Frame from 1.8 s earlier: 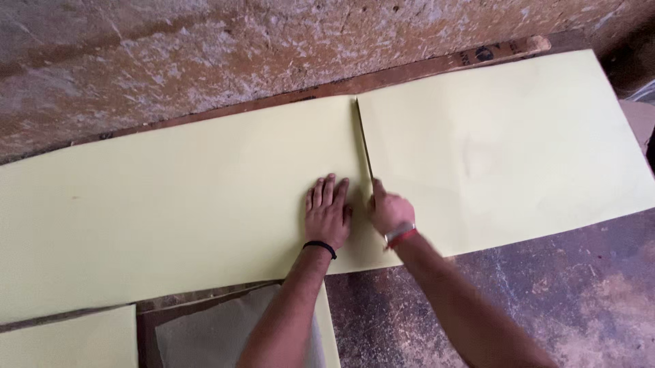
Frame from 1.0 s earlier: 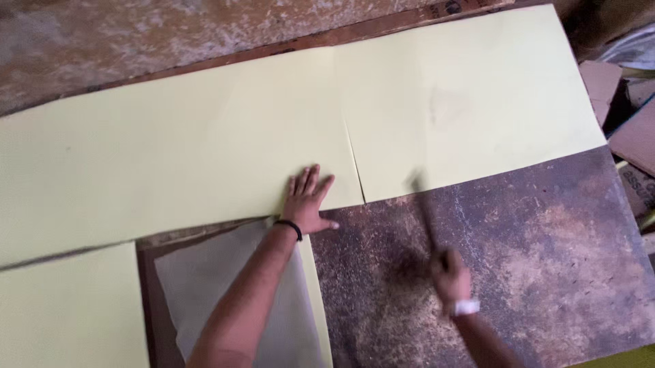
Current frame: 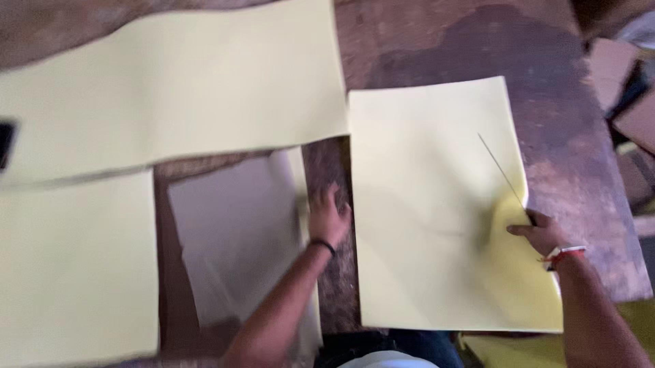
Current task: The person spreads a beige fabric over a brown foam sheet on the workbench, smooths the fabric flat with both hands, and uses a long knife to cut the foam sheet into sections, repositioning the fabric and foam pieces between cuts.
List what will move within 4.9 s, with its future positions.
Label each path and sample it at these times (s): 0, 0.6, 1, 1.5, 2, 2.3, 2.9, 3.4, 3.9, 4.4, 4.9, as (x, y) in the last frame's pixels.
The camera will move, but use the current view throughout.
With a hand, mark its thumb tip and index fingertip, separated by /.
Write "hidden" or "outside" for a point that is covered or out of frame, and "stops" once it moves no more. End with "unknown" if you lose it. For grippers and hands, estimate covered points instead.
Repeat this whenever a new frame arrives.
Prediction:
long steel blade knife: (504, 176) (501, 181) (500, 185) (498, 190) (497, 186) (501, 189) (493, 184) (466, 182) (478, 201) (475, 202) (380, 208)
rectangular yellow foam panel: (445, 210) (423, 241) (402, 236) (405, 221) (404, 221) (404, 216) (403, 217) (401, 221) (405, 233) (407, 232) (412, 234)
brown fabric with beige backing: (241, 250) (241, 250) (241, 250) (243, 232) (247, 237) (248, 237) (243, 244) stops
left hand: (349, 208)/(330, 185) (357, 285)/(343, 281) (331, 279)/(312, 271) (326, 295)/(317, 283) (314, 308)/(311, 289) (311, 306)/(308, 290) (322, 288)/(309, 268) (329, 279)/(310, 261) (316, 185)/(308, 159) (325, 197)/(320, 169) (326, 246)/(317, 214)
right hand: (502, 225)/(521, 207) (487, 253)/(490, 237) (462, 246)/(465, 234) (466, 238)/(471, 233) (468, 237)/(472, 232) (463, 235)/(466, 231) (457, 232)/(462, 227) (454, 232)/(459, 222) (473, 243)/(492, 229) (478, 239)/(490, 226) (391, 256)/(392, 239)

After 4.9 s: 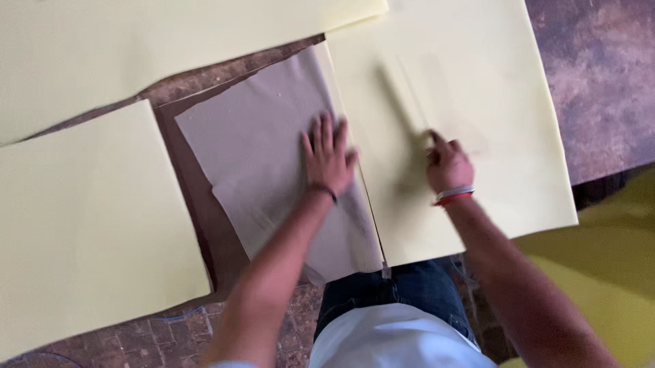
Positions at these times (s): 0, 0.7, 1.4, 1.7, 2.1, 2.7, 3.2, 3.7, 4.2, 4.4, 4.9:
long steel blade knife: (413, 97) (347, 135) (371, 131) (416, 149) (436, 136) (511, 130) (539, 153) (493, 142) (385, 77) (409, 77) (410, 58)
brown fabric with beige backing: (271, 169) (271, 169) (278, 158) (284, 159) (304, 184) (317, 175) (325, 175) (320, 175) (313, 169) (306, 170) (311, 170)
left hand: (356, 153)/(341, 119) (350, 204)/(339, 183) (263, 209)/(246, 207) (305, 194)/(301, 183) (386, 210)/(398, 193) (396, 214)/(385, 184) (425, 206)/(411, 173) (419, 191)/(388, 166) (405, 194)/(390, 164) (377, 159)/(351, 132) (355, 95)/(333, 52)
right hand: (431, 150)/(431, 130) (368, 179)/(368, 159) (383, 178)/(380, 161) (408, 201)/(409, 187) (412, 209)/(430, 187) (486, 177)/(487, 177) (503, 200)/(510, 200) (502, 193)/(504, 178) (412, 117)/(417, 108) (425, 121)/(432, 119) (424, 104)/(423, 97)

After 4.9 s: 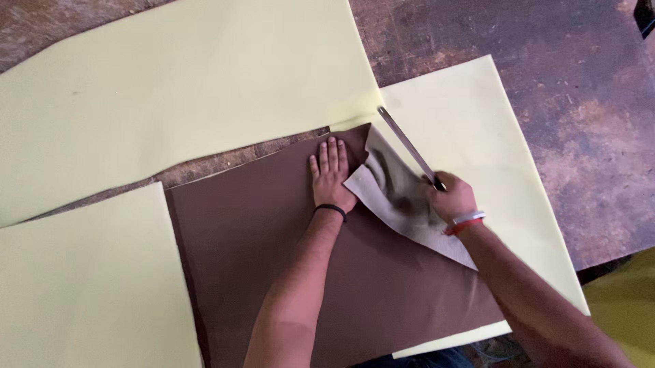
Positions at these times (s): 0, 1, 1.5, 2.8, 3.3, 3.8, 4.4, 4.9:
long steel blade knife: (409, 146) (447, 119) (505, 99) (453, 46) (473, 45) (470, 50) (474, 184) (483, 193)
brown fabric with beige backing: (317, 250) (336, 240) (339, 242) (338, 241) (339, 240) (336, 243) (344, 238) (346, 235)
left hand: (359, 176)/(338, 140) (425, 152)/(402, 118) (454, 170)/(419, 146) (392, 200)/(353, 186) (416, 155)/(395, 129) (395, 175)/(370, 150) (419, 172)/(403, 146) (473, 240)/(468, 210)
right hand: (426, 188)/(424, 180) (450, 166)/(466, 155) (503, 151)/(499, 136) (455, 106)/(469, 98) (462, 106)/(468, 98) (464, 109)/(472, 103) (475, 231)/(484, 225) (482, 245)/(488, 240)

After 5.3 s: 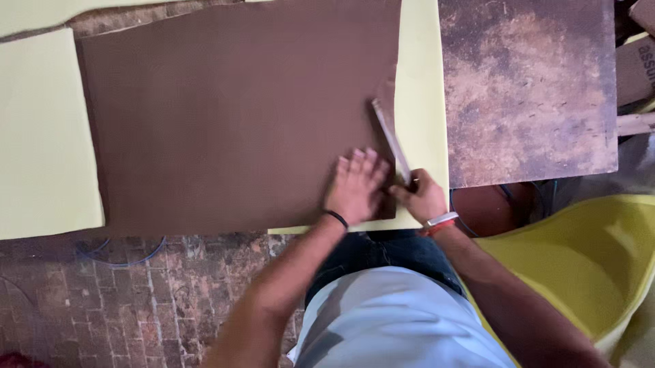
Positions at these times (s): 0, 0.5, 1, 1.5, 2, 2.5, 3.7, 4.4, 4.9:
long steel blade knife: (392, 141) (407, 56) (306, 8) (329, 21) (408, 17) (535, 5) (399, 90) (396, 117) (392, 226)
left hand: (380, 196)/(381, 161) (291, 90)/(259, 65) (307, 51)/(273, 27) (307, 56)/(273, 30) (300, 59)/(265, 33) (393, 71)/(384, 33) (392, 62)/(397, 26) (378, 170)/(379, 134) (380, 155)/(385, 123)
right hand: (395, 190)/(410, 183) (436, 103)/(433, 96) (358, 3)/(357, 2) (396, 16)/(382, 5) (470, 10)/(459, 2) (577, 42)/(584, 10) (397, 146)/(404, 115) (393, 181)/(400, 158) (384, 277)/(397, 255)

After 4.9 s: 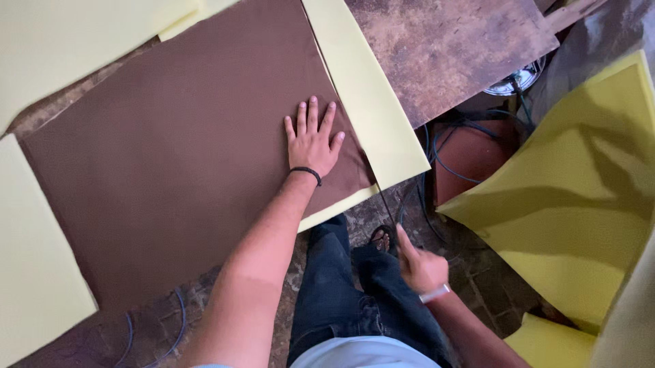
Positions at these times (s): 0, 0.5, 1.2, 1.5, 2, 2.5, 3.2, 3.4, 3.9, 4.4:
long steel blade knife: (382, 196) (415, 218) (294, 202) (286, 204) (308, 191) (344, 173) (457, 112) (461, 110) (429, 56) (581, 100)
wide yellow foam strip: (368, 92) (368, 92) (368, 92) (368, 92) (368, 92) (368, 92) (368, 92) (368, 92) (400, 48) outside
thin yellow foam strip: hidden hidden (307, 198) (300, 197) (314, 189) (322, 187) (315, 213) (301, 235) (263, 253) hidden
left hand: (340, 133)/(331, 103) (337, 181)/(326, 153) (271, 209)/(272, 206) (265, 211)/(267, 208) (264, 213)/(265, 212) (263, 222)/(265, 220) (264, 239)/(268, 236) (265, 246)/(268, 243) (317, 243)/(300, 228) (337, 171)/(335, 165)
right hand: (397, 250)/(399, 222) (447, 282)/(443, 249) (325, 183)/(321, 181) (311, 189)/(306, 184) (343, 171)/(345, 166) (384, 155)/(380, 153) (493, 97)/(481, 97) (480, 106)/(482, 101) (458, 88)/(463, 84) (598, 125)/(635, 122)

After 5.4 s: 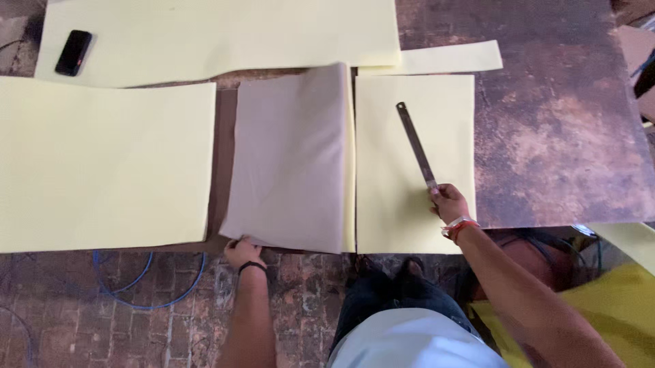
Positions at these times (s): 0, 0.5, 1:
long steel blade knife: (416, 145) (395, 119) (344, 59)
brown fabric with beige backing: (287, 164) (292, 172) (294, 175)
left hand: (243, 234)/(234, 233) (282, 180)/(256, 169) (266, 141)/(235, 132)
right hand: (430, 185)/(428, 186) (401, 158)/(410, 157) (346, 92)/(355, 96)

